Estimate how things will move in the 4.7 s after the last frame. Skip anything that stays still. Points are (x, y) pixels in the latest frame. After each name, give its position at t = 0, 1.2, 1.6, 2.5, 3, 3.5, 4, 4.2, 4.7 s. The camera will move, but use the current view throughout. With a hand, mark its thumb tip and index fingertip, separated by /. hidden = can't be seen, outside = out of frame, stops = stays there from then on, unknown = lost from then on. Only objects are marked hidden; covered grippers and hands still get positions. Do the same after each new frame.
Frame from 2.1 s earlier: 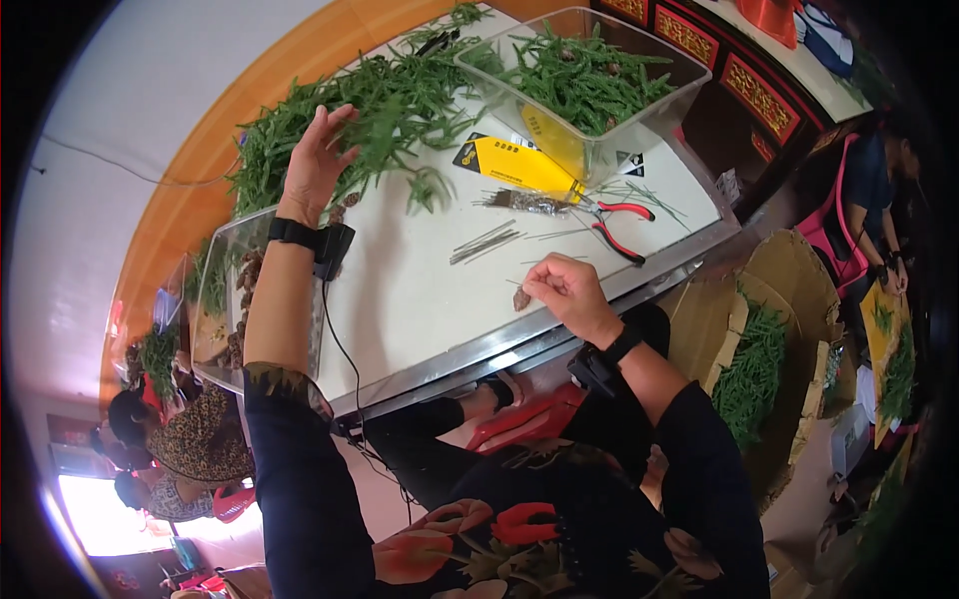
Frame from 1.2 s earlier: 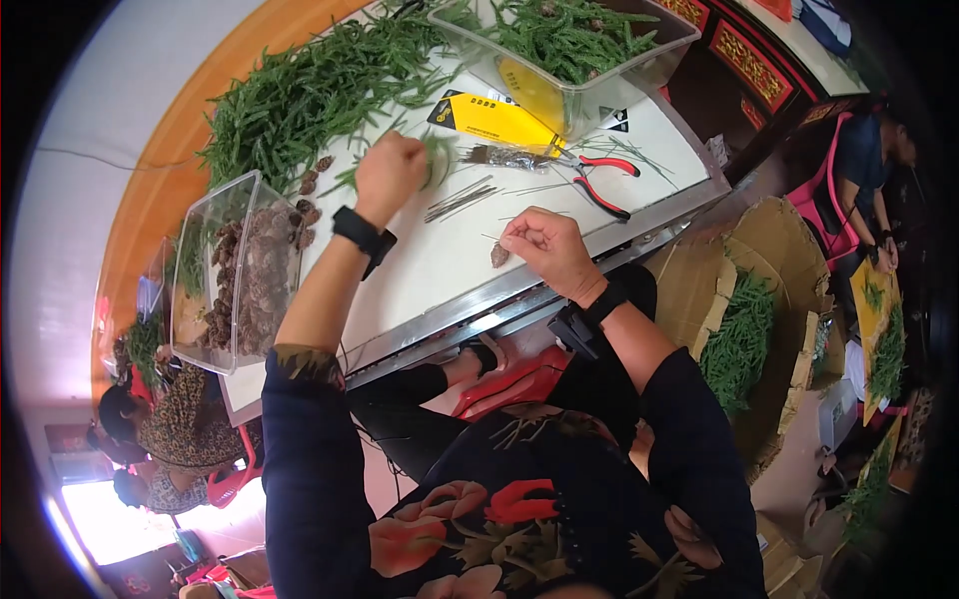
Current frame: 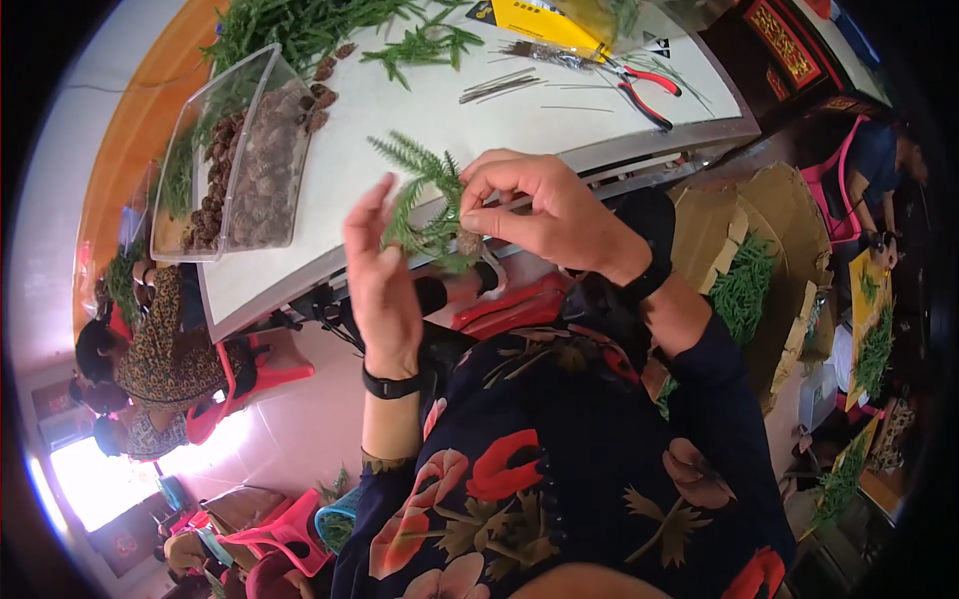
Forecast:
small brown pine cone on wire: (469, 240) (501, 228) hidden hidden hidden hidden hidden hidden hidden
green artificial pine sprig: (432, 202) (471, 219) (474, 216) (471, 223) (480, 228) (481, 230) (491, 219) (488, 221) (480, 215)
left hand: (396, 236)/(384, 194) (449, 233)/(454, 217) (444, 228)/(453, 212) (466, 240)/(455, 226) (465, 241)/(475, 228) (459, 231)/(470, 216) (479, 243)/(478, 226) (485, 244)/(477, 231) (475, 232)/(473, 223)
right hand: (477, 225)/(473, 218) (510, 205)/(516, 201) (504, 225)/(515, 222) (500, 223)/(512, 219) (498, 231)/(506, 225) (505, 246)/(502, 224) (511, 242)/(513, 227) (509, 247)/(517, 229) (496, 248)/(503, 210)

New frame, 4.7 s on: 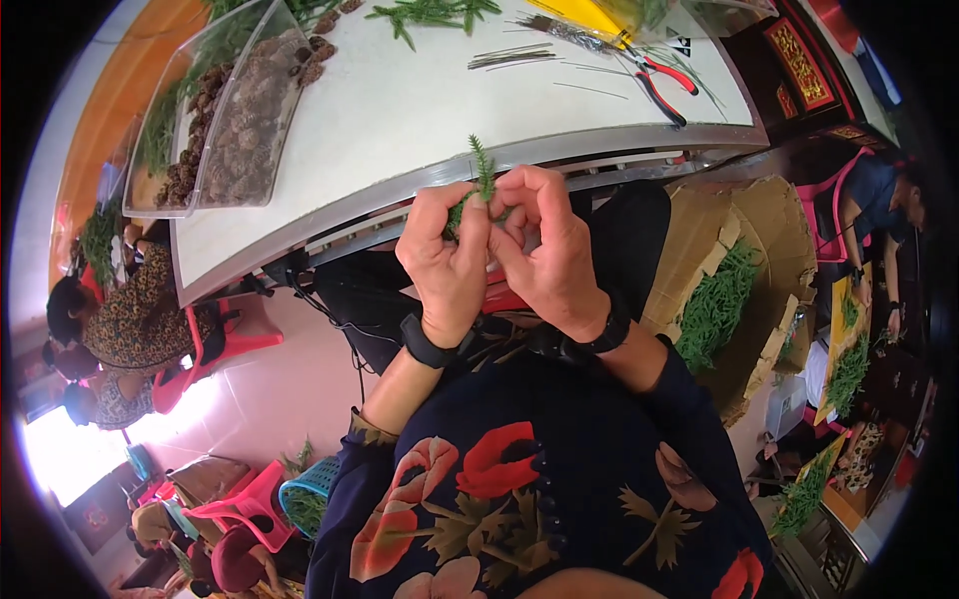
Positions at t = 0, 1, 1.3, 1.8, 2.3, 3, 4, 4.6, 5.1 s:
green artificial pine sprig: (481, 186) (496, 241) (494, 274) (496, 233) (469, 231) (484, 243) (504, 266) (509, 312) (502, 263)
red and black needle-nose pliers: (652, 73) (652, 73) (652, 73) (652, 73) (652, 74) (679, 67) (562, 219) (556, 222) (566, 229)
left hand: (473, 203)/(472, 194) (463, 219)/(476, 211) (471, 235)/(488, 229) (486, 234)/(482, 226) (474, 221)/(468, 216) (468, 218)/(471, 213) (480, 223)/(490, 229) (484, 252)/(504, 238) (493, 236)/(499, 228)
right hand: (494, 222)/(508, 182) (488, 208)/(484, 200) (505, 223)/(494, 216) (514, 217)/(516, 203) (657, 98)/(663, 73) (664, 82)/(672, 74) (556, 241)/(548, 203) (575, 239)/(540, 202) (578, 258)/(562, 219)

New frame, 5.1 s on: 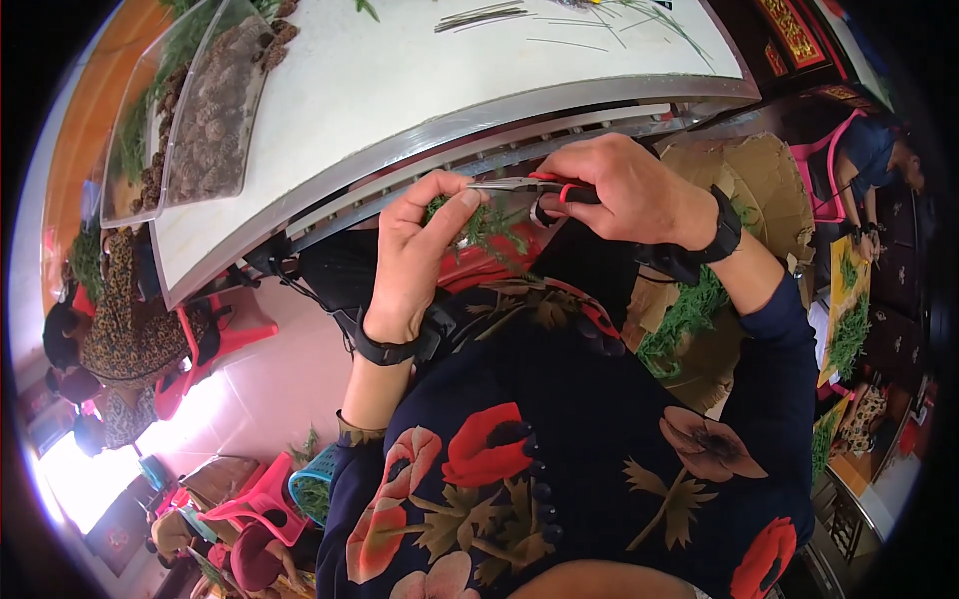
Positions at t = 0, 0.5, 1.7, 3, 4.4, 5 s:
green artificial pine sprig: (482, 228) (491, 279) (475, 287) (458, 201) (435, 195) (451, 204)
red and black needle-nose pliers: (548, 187) (542, 177) (539, 177) (529, 170) (535, 177) (534, 190)
left hand: (470, 200)/(476, 191) (471, 202)/(482, 217) (466, 211)/(475, 228) (464, 193)/(463, 183) (452, 184)/(450, 167) (462, 185)/(460, 173)
right hand: (564, 218)/(544, 177) (554, 198)/(531, 153) (556, 194)/(524, 158) (534, 197)/(545, 179) (530, 206)/(547, 189) (529, 217)/(544, 196)

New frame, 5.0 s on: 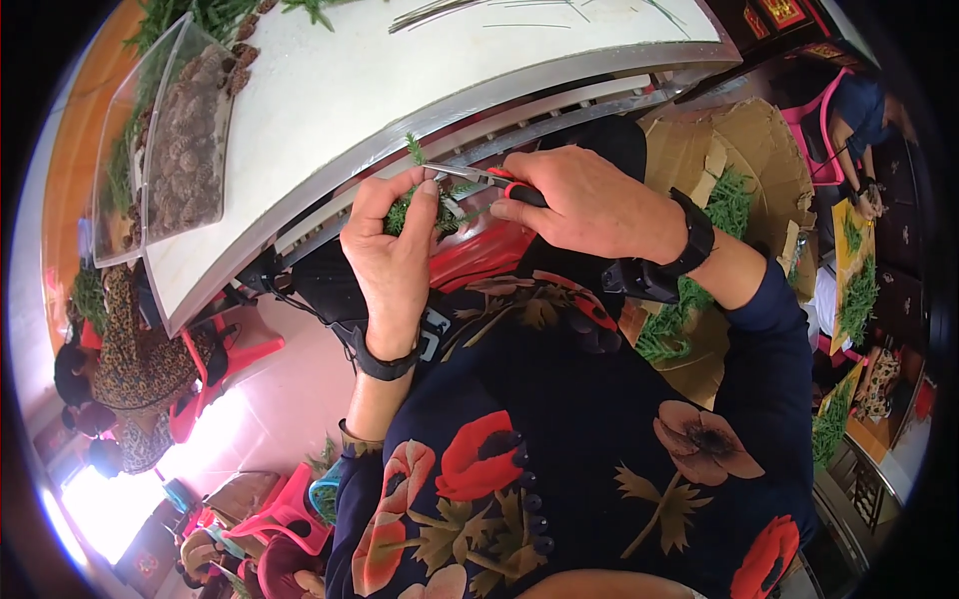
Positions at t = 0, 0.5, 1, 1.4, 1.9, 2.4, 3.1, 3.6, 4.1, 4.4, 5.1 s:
green artificial pine sprig: (421, 207) (441, 204) (455, 209) (456, 203) (448, 200) (445, 203) (460, 227) (450, 228) (461, 249) (438, 214) (436, 218)
red and black needle-nose pliers: (502, 183) (513, 168) (521, 145) (513, 166) (504, 175) (501, 179) (512, 188) (508, 193) (506, 201) (513, 184) (500, 201)
left hand: (429, 186)/(426, 174) (447, 190)/(449, 175) (432, 187)/(447, 171) (440, 189)/(446, 168) (438, 192)/(444, 176) (432, 193)/(440, 176) (427, 198)/(444, 188) (427, 203)/(435, 187) (421, 211)/(443, 196) (427, 200)/(436, 190) (449, 217)/(441, 191)
right hand: (503, 211)/(519, 187) (520, 198)/(530, 166) (537, 173)/(538, 121) (530, 194)/(513, 181) (529, 202)/(516, 181) (517, 201)/(515, 179) (534, 211)/(533, 184) (526, 218)/(522, 190) (519, 223)/(515, 191) (515, 214)/(516, 188) (505, 224)/(506, 204)

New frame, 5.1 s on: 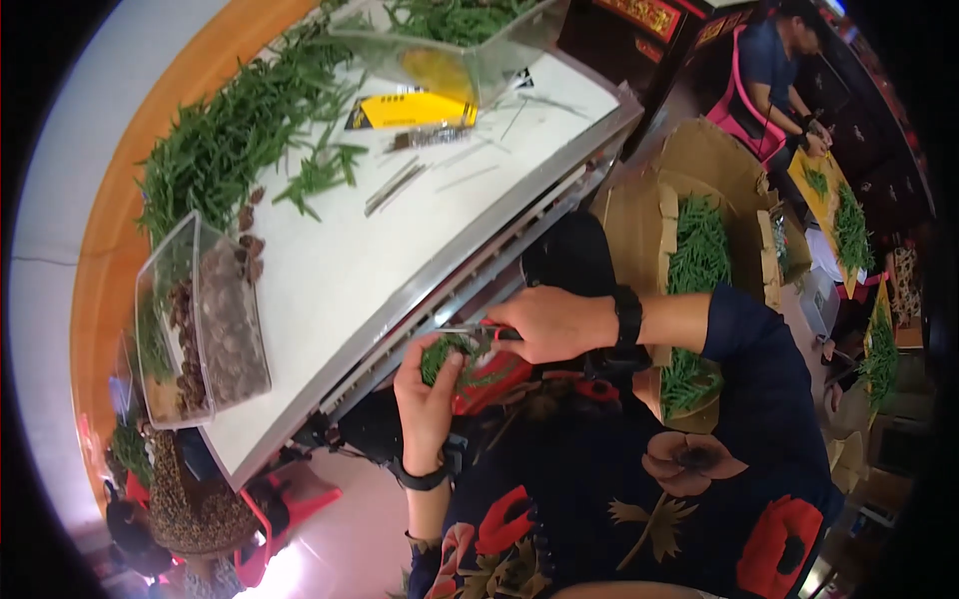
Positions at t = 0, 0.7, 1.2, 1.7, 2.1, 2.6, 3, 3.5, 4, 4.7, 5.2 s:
red and black needle-nose pliers: (493, 331) (520, 41) (513, 138) (506, 125) (504, 132) (513, 131) stops
left hand: (457, 356)/(445, 337) (349, 298)/(343, 306) (342, 294)/(344, 318) (326, 306)/(334, 336) (322, 303)/(331, 335) (332, 293)/(338, 317) (351, 291)/(348, 302) (355, 283)/(355, 299) (355, 282)/(358, 297) (341, 296)/(342, 308) (481, 302)/(467, 326)
right hand: (501, 348)/(498, 331) (502, 61)/(510, 63) (505, 155)/(516, 127) (508, 147)/(513, 133) (513, 140)/(509, 133) (575, 227)/(580, 201) (572, 310)/(567, 265) (602, 257)/(599, 232) (603, 236)/(619, 238) (604, 251)/(615, 261) (770, 110)/(785, 129)

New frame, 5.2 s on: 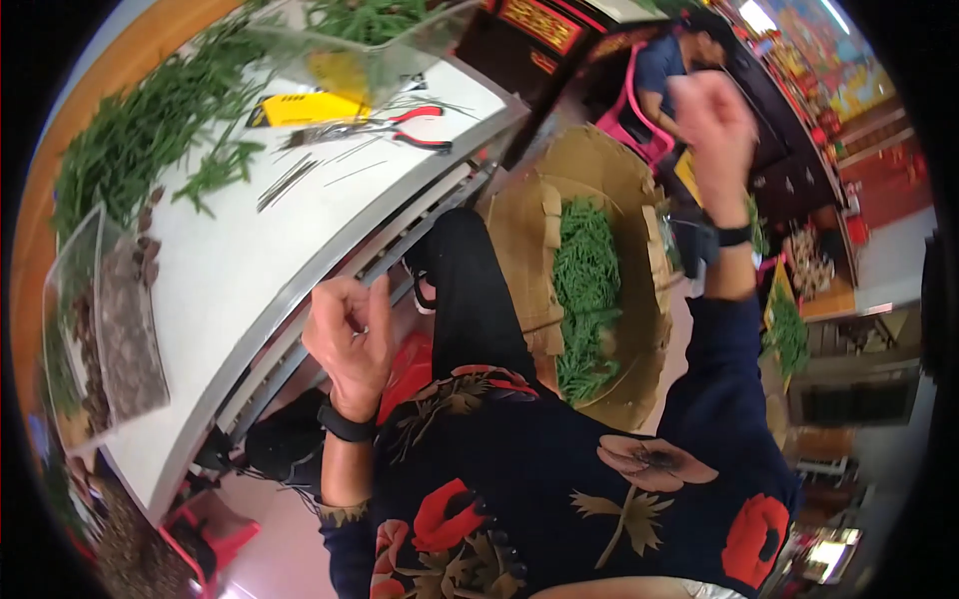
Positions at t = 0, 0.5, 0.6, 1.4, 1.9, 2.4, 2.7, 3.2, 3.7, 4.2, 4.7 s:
small bunch of thin wires: (288, 181) (288, 181) (288, 181) (288, 181) (288, 181) (288, 181) (292, 174) (304, 168) stops
green artificial pine sprig: (219, 169) (219, 169) (219, 169) (219, 169) (225, 166) (221, 168) (211, 175) (214, 172) (217, 169) (163, 130) (130, 181)
left hand: (372, 282)/(358, 307) (294, 338)/(306, 364) (282, 342)/(297, 367) (280, 197)/(271, 184) (198, 173)/(189, 170) (194, 182)/(186, 177) (277, 187)/(266, 184) (248, 143)/(238, 146) (195, 168)/(190, 168) (140, 146)/(131, 144) (124, 214)/(109, 212)
right hand: (658, 97)/(672, 114) (449, 305)/(470, 295) (448, 316)/(467, 305) (441, 294)/(457, 290) stops

